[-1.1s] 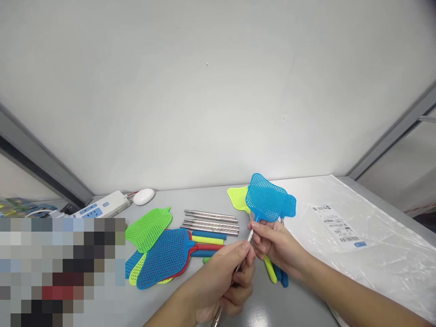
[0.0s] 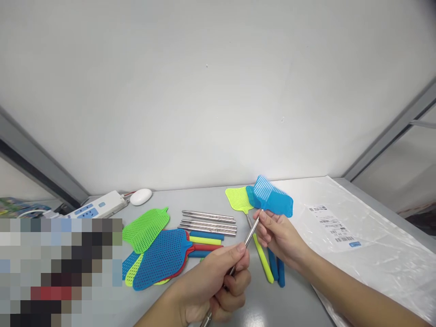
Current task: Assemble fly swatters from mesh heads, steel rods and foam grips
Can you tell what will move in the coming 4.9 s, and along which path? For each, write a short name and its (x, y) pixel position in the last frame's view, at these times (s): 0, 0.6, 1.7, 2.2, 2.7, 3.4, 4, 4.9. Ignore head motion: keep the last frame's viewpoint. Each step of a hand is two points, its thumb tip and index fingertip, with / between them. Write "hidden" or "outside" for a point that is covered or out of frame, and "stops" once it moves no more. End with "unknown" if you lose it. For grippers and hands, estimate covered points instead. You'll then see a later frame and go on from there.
blue fly swatter with telescopic steel rod: (251, 234) (239, 232) (244, 234) (244, 240) (237, 243) (238, 245) (237, 251) (236, 250)
left hand: (245, 243)/(237, 269) (237, 235)/(233, 259) (239, 233)/(236, 271) (244, 241)/(255, 244) (242, 235)/(239, 258) (241, 234)/(253, 229) (241, 234)/(248, 247) (239, 242)/(249, 251)
right hand: (260, 213)/(254, 219) (247, 220)/(246, 207) (270, 208)/(249, 197) (265, 212)/(245, 203) (259, 216)/(242, 207) (253, 220)/(239, 209) (254, 227)/(238, 220) (251, 242)/(238, 234)

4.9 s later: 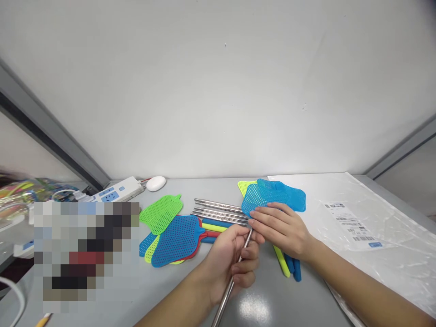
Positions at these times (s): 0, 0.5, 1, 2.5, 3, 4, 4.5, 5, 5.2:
blue fly swatter with telescopic steel rod: (248, 239) (250, 243) (250, 240) (254, 318) outside outside (291, 311) (294, 266) (291, 267)
left hand: (252, 231)/(262, 240) (256, 233)/(263, 246) (254, 228)/(261, 240) outside outside outside outside unknown
right hand: (263, 232)/(250, 224) (260, 233)/(252, 230) (264, 226)/(257, 226) (277, 268)/(267, 264) outside/(252, 324) (283, 291)/(264, 292) (300, 241)/(288, 246) (311, 206)/(298, 209) (305, 204)/(290, 205)

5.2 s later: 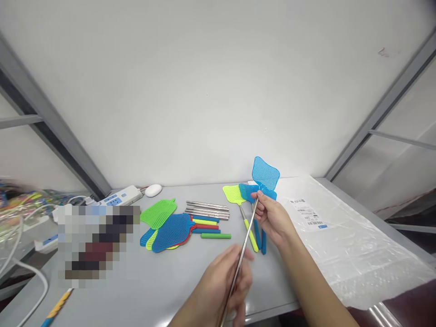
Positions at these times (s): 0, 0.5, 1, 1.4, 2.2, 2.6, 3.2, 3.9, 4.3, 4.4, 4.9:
blue fly swatter with telescopic steel rod: (249, 233) (255, 213) (254, 209) (222, 224) (161, 192) (240, 220) (240, 206) (219, 208) (228, 211) (234, 212) (232, 210)
left hand: (244, 245)/(251, 256) (252, 214)/(254, 231) (251, 211)/(251, 225) (235, 185)/(236, 196) (56, 61)/(56, 67) (154, 177)/(165, 183) (182, 194)/(187, 194) (139, 196)/(145, 195) (105, 202)/(134, 195) (107, 203)/(136, 195) (140, 196)/(148, 194)
right hand: (258, 193)/(252, 196) (268, 175)/(267, 192) (265, 175)/(254, 180) (247, 192)/(237, 201) unknown

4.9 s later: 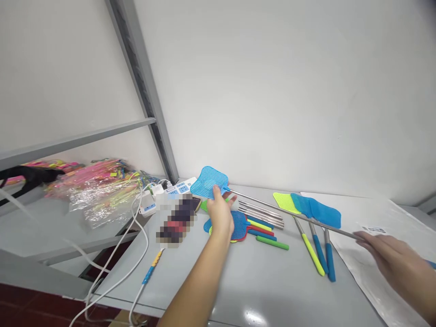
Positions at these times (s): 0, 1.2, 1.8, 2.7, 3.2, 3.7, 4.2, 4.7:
blue fly swatter with telescopic steel rod: (300, 217) (266, 201) (277, 208) (307, 220) (307, 219) (309, 220) (304, 220) (304, 220)
left hand: (214, 186)/(218, 185) (250, 190)/(252, 190) (262, 201)/(267, 203) (286, 241)/(291, 247) (285, 238)/(288, 244) (282, 234)/(284, 240) (235, 202)/(234, 193) (248, 211)/(247, 206)
right hand: (356, 249)/(349, 238) (289, 218)/(289, 229) (302, 231)/(296, 235) (315, 236)/(314, 237) (315, 240)/(313, 240) (314, 236)/(317, 237) (266, 235)/(266, 234) (270, 215)/(268, 214)

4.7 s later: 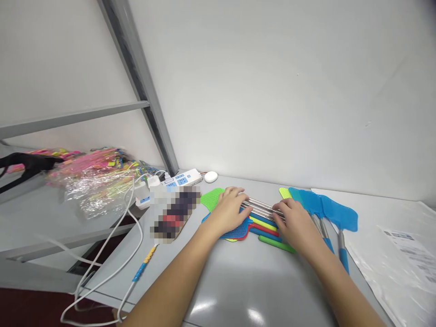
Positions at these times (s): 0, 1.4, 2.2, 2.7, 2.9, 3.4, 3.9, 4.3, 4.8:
green foam grip: (275, 243) (281, 274) (286, 186) (268, 218) (262, 228) (265, 227) hidden hidden hidden
steel rod: (262, 203) (273, 195) (335, 204) (314, 212) (312, 210) (313, 210) (314, 212) (300, 198) (320, 223)
left hand: (250, 207)/(249, 202) (300, 298)/(287, 271) (301, 176)/(305, 191) (286, 226)/(284, 236) (277, 223)/(278, 225) (275, 226)/(279, 224) (273, 225)/(269, 232) (272, 222)/(268, 234) (286, 243)/(276, 250)
right hand: (275, 212)/(273, 211) (291, 196)/(289, 199) (338, 189)/(328, 187) (296, 217)/(279, 220) (298, 215)/(280, 219) (293, 214)/(279, 218) (288, 215)/(277, 220) (304, 208)/(323, 186) (340, 197)/(331, 223)

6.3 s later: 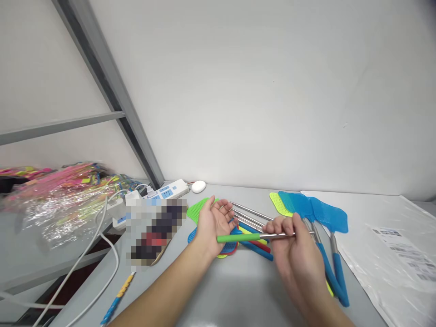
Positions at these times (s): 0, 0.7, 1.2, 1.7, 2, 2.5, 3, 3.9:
green foam grip: (238, 238) (241, 241) (227, 274) (186, 212) (189, 218) (196, 235) (236, 278) (233, 278)
steel rod: (278, 236) (271, 236) (256, 219) (182, 186) (187, 186) (205, 195) (264, 249) (264, 247)
green mesh swatter head: (197, 211) (197, 211) (197, 211) (197, 211) (208, 217) (244, 193) (299, 217) (305, 218)
left hand: (217, 197)/(225, 202) (217, 196)/(228, 207) (256, 217)/(256, 235) (188, 182)/(191, 188) (192, 183)/(197, 189) (209, 188)/(216, 206) (274, 248)/(283, 268) (272, 246)/(281, 268)
right hand: (294, 214)/(293, 234) (273, 219)/(255, 223) (262, 206)/(242, 207) (197, 235)/(204, 208) (204, 228)/(206, 220) (260, 196)/(260, 189) (333, 216)/(323, 213) (335, 214)/(328, 215)

